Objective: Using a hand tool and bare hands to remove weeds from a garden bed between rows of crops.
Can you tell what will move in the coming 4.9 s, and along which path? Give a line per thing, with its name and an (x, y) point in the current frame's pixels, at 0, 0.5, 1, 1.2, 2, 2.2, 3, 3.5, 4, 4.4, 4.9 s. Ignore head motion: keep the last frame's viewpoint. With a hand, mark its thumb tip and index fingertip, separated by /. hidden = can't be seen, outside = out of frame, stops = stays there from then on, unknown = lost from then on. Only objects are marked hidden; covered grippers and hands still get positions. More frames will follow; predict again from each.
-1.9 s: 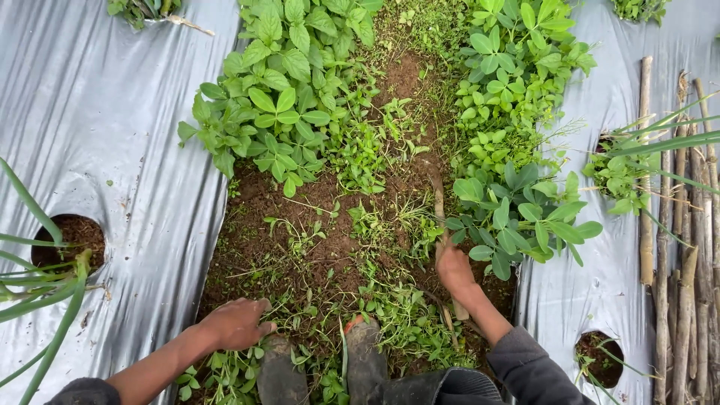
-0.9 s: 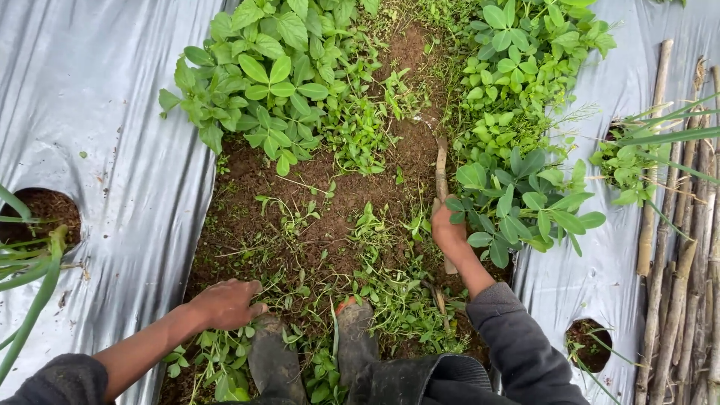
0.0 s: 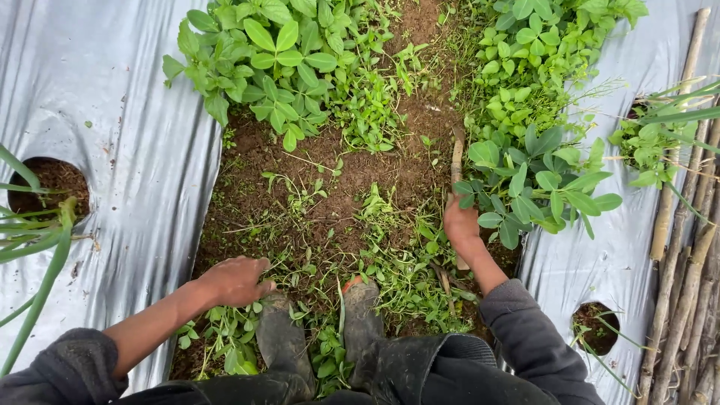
wooden-handled sickle: (457, 178) (460, 223) (452, 273) (478, 274) (378, 115) (377, 82) (344, 188) (371, 226) (341, 216) (356, 198) (371, 158)
pile of cut green weeds: (403, 273) (403, 273) (403, 273) (403, 273) (403, 273) (403, 273) (403, 273) (401, 275) (396, 271) (379, 275) (376, 275)
left hand: (272, 288)/(266, 274) (278, 288)/(273, 266) (277, 290)/(272, 267) (298, 278)/(294, 263) (365, 134)/(363, 124) (363, 94)/(354, 95) (333, 188)/(331, 184) (358, 233)/(355, 232) (322, 224)/(326, 223) (351, 212)/(342, 205) (374, 170)/(353, 177)
right hand: (454, 231)/(467, 224) (462, 244)/(469, 247) (453, 292)/(462, 296) (480, 308)/(495, 301) (379, 305)/(378, 287) (409, 313)/(401, 292) (407, 349)/(397, 338) (413, 359)/(401, 347) (419, 314)/(419, 306) (430, 249)/(441, 234) (379, 266)/(399, 242)

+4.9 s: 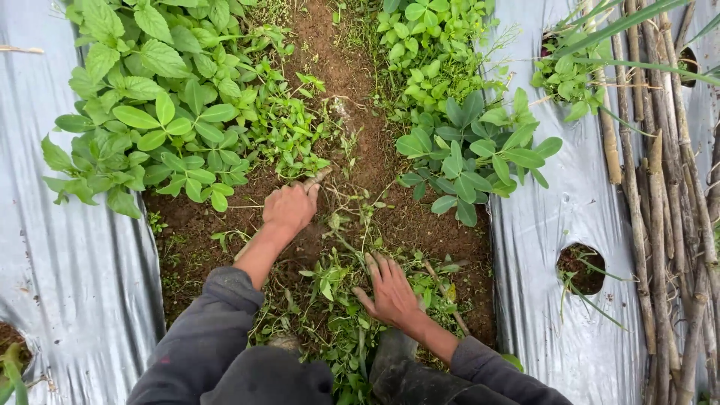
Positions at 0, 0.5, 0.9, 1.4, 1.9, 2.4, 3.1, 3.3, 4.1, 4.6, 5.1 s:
wooden-handled sickle: (309, 183) (283, 180) (273, 196) (281, 262) (272, 275) (264, 256) (263, 323) (249, 266) (272, 278) (245, 235) (259, 271)
pile of cut green weeds: (360, 292) (361, 281) (359, 280) (353, 286) (353, 286) (353, 286) (353, 286) (353, 286) (336, 277) (331, 274) (334, 288)
left hand: (316, 196)/(301, 207) (288, 189)/(282, 204) (276, 209)/(270, 227) (281, 270)/(270, 286) (276, 288)/(268, 303) (267, 261)/(265, 280) (259, 334)/(245, 361) (256, 280)/(246, 281) (261, 300)/(259, 290) (245, 264)/(237, 252) (262, 293)/(254, 280)
right hand: (355, 288)/(368, 255) (356, 287)/(365, 258) (356, 287)/(365, 258) (355, 285)/(363, 256) (356, 287)/(362, 260) (357, 287)/(362, 261) (355, 288)/(363, 257) (356, 288)/(361, 262) (356, 289)/(361, 262) (318, 263)/(331, 230) (340, 288)/(348, 257)

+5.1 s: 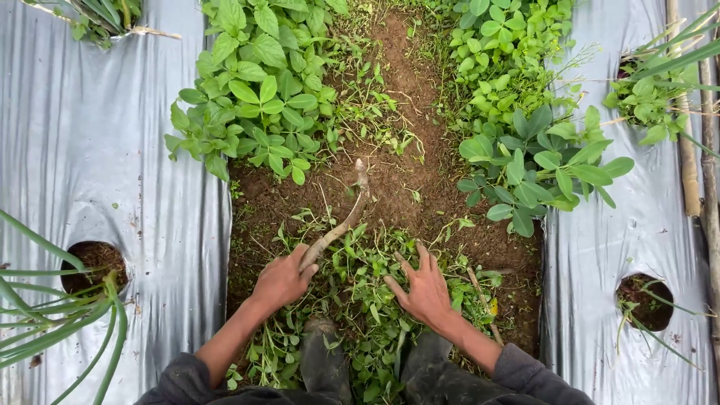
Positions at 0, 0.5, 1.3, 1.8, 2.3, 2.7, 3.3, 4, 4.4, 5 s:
wooden-handled sickle: (314, 251) (358, 181) (331, 210) (327, 227) (331, 183) (355, 187) (339, 149) (322, 209) (310, 239) (299, 188)
left hand: (314, 271)/(308, 258) (361, 186)/(349, 198) (334, 216)/(329, 227) (329, 234)/(327, 246) (333, 187)/(332, 209) (353, 193)/(349, 213) (340, 151)/(341, 182) (323, 216)/(320, 234) (310, 245)/(310, 267) (295, 203)/(288, 207)
right hand: (386, 278)/(396, 253) (400, 295)/(408, 261) stops

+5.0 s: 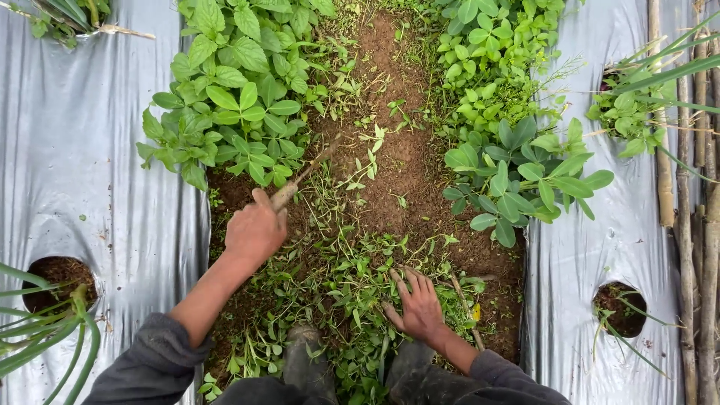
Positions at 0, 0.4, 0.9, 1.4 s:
wooden-handled sickle: (281, 197) (286, 198) (271, 245) (274, 182)
pile of cut green weeds: (360, 286) (360, 286) (360, 286) (339, 276)
left hand: (278, 213)/(270, 216) (277, 209)/(275, 214) (275, 266)/(264, 264) (277, 205)/(265, 209)
right hand: (383, 302)/(393, 268) (384, 301)/(391, 269) (325, 103)/(343, 74) (322, 245)/(318, 236)

